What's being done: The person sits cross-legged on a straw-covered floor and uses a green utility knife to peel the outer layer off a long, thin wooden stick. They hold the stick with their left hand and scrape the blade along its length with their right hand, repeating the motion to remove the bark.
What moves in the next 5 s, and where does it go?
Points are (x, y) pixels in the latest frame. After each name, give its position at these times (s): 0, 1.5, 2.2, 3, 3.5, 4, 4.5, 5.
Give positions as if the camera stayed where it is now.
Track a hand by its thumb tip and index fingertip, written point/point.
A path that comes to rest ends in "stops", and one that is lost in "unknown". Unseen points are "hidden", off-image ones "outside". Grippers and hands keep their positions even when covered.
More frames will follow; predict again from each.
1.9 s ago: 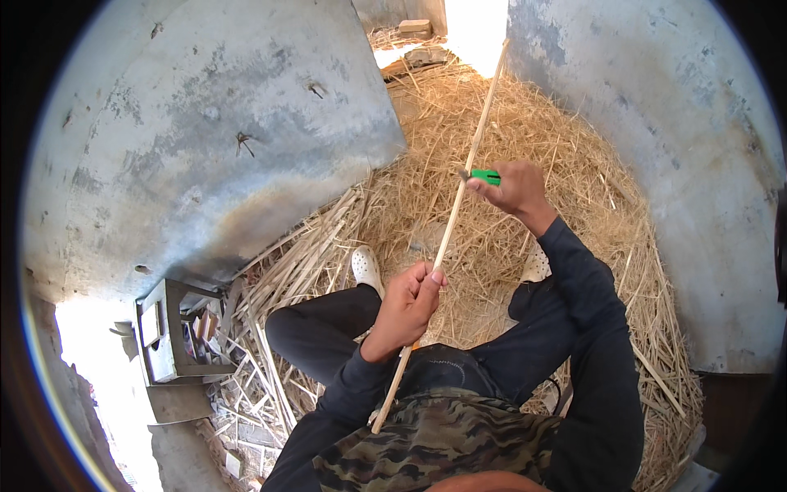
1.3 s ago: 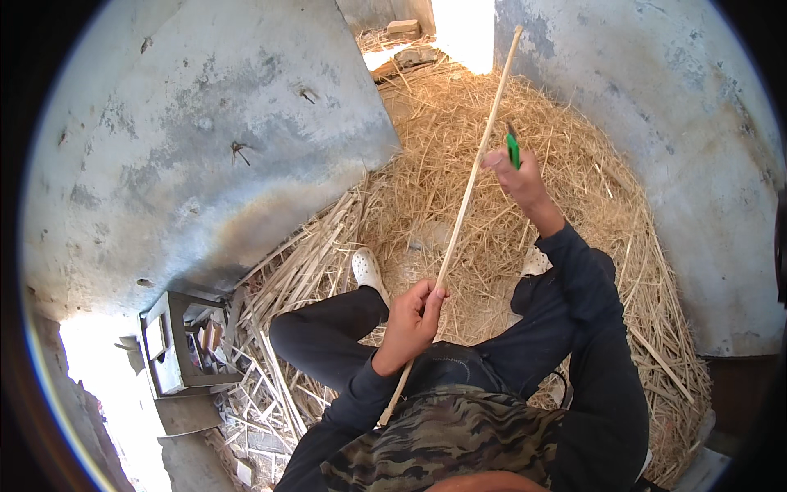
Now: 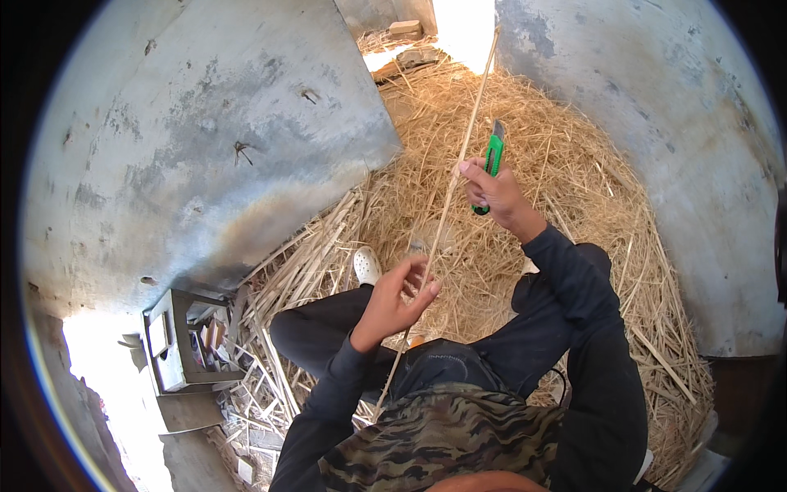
long thin wooden stick: (444, 219) (426, 229) (419, 245) (392, 248) (412, 254) (404, 243) (430, 261) (397, 250)
green utility knife: (492, 162) (450, 207) (446, 226) (450, 191) (445, 183) (429, 236) (530, 130) (425, 239)
left hand: (434, 281)/(428, 263) (426, 258)/(424, 235) (418, 271)/(426, 250) (386, 278)/(395, 259) (414, 286)/(423, 269) (399, 275)/(414, 258) (396, 305)/(411, 291) (390, 274)/(405, 258)
right hand: (462, 167)/(464, 173) (433, 225)/(470, 211) (430, 243)/(467, 228) (434, 196)/(468, 195) (442, 184)/(479, 189) (412, 257)/(444, 237) (475, 140)/(506, 158) (408, 260)/(439, 238)

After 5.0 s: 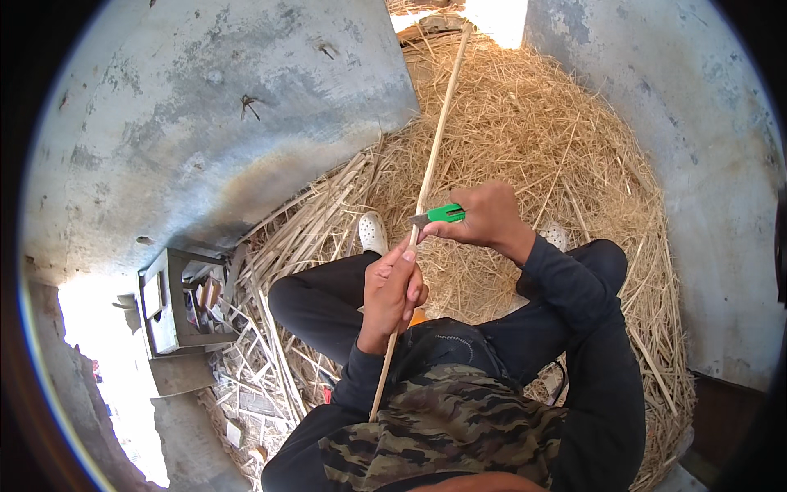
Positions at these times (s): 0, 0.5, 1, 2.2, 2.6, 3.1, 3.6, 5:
long thin wooden stick: (417, 224) (429, 226) (425, 204) (441, 209) (444, 218) (436, 213) (436, 217) (473, 255)
green utility knife: (446, 214) (459, 186) (471, 179) (473, 193) (537, 111) (471, 182) (467, 183) (551, 112)
left hand: (408, 251)/(424, 233) (421, 253)/(433, 237) (416, 240)/(429, 222) (426, 239)/(450, 228) (427, 273)/(448, 266) (426, 247)/(447, 236) (430, 252)/(449, 245) (433, 303)/(453, 303)
right hand: (427, 236)/(461, 215) (449, 194)/(484, 177) (450, 190)/(484, 183) (451, 211)/(493, 196) (517, 106)/(531, 129) (450, 204)/(488, 190) (457, 178)/(497, 172) (519, 113)/(543, 141)

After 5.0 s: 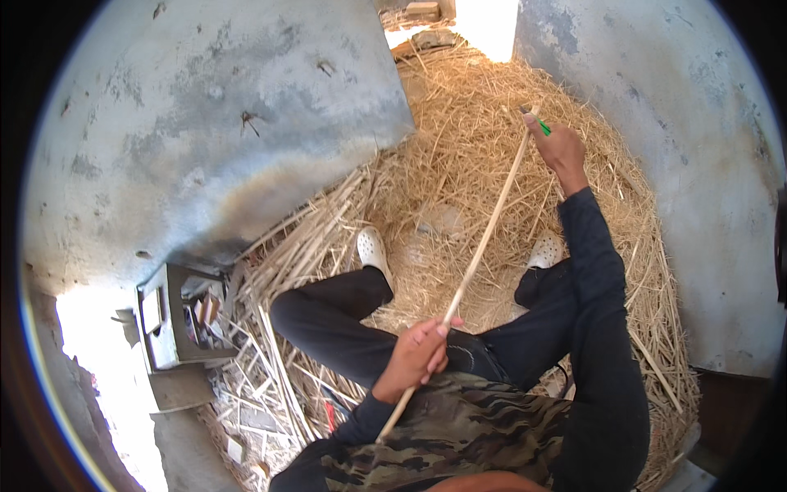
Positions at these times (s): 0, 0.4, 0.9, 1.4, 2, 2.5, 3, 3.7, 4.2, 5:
long thin wooden stick: (472, 268) (429, 240) (431, 244) (441, 243) (453, 257) (457, 243) (451, 246) (434, 241) (444, 249) (463, 255)
green utility knife: (542, 127) (452, 237) (465, 209) (472, 207) (565, 135) (527, 144) (514, 134) (463, 221) (479, 184) (508, 143)
left hand: (436, 316)/(455, 316) (413, 277)/(436, 275) (416, 283)/(439, 278) (420, 289)/(445, 287) (431, 318)/(449, 309) (436, 292)/(458, 283) (433, 293)/(454, 286) (428, 276)/(437, 256) (440, 289)/(448, 269) (451, 318)/(462, 297)
right hand: (512, 129)/(535, 155) (438, 253)/(476, 235) (446, 230)/(482, 216) (459, 216)/(490, 206) (548, 128)/(571, 152) (516, 135)/(492, 131) (496, 138)/(488, 137) (451, 234)/(474, 217) (467, 191)/(498, 195) (498, 142)/(515, 159)

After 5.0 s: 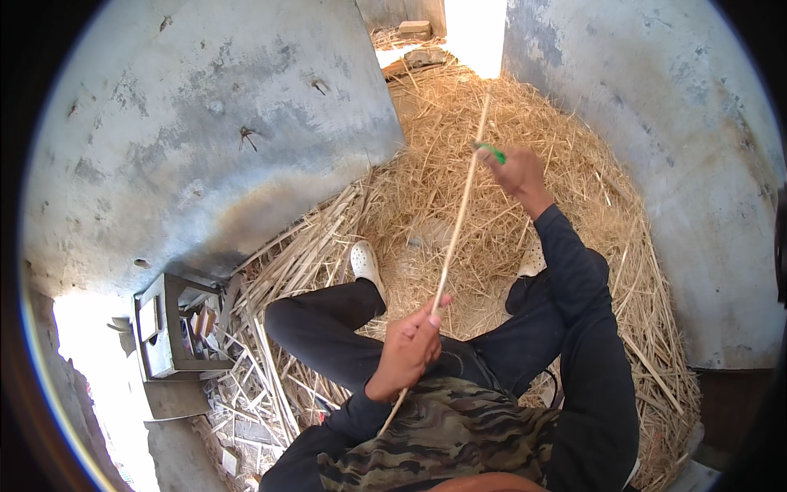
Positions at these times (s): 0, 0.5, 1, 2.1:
long thin wooden stick: (449, 258) (419, 249) (426, 247) (428, 230)
green utility knife: (494, 154) (446, 231) (457, 207) (467, 197)
left hand: (437, 317)/(449, 299) (409, 288)/(429, 276) (415, 291)/(434, 280) (414, 266)/(437, 256)
right hand: (484, 153)/(502, 169) (433, 244)/(462, 229) (442, 216)/(474, 212) (448, 215)/(486, 205)

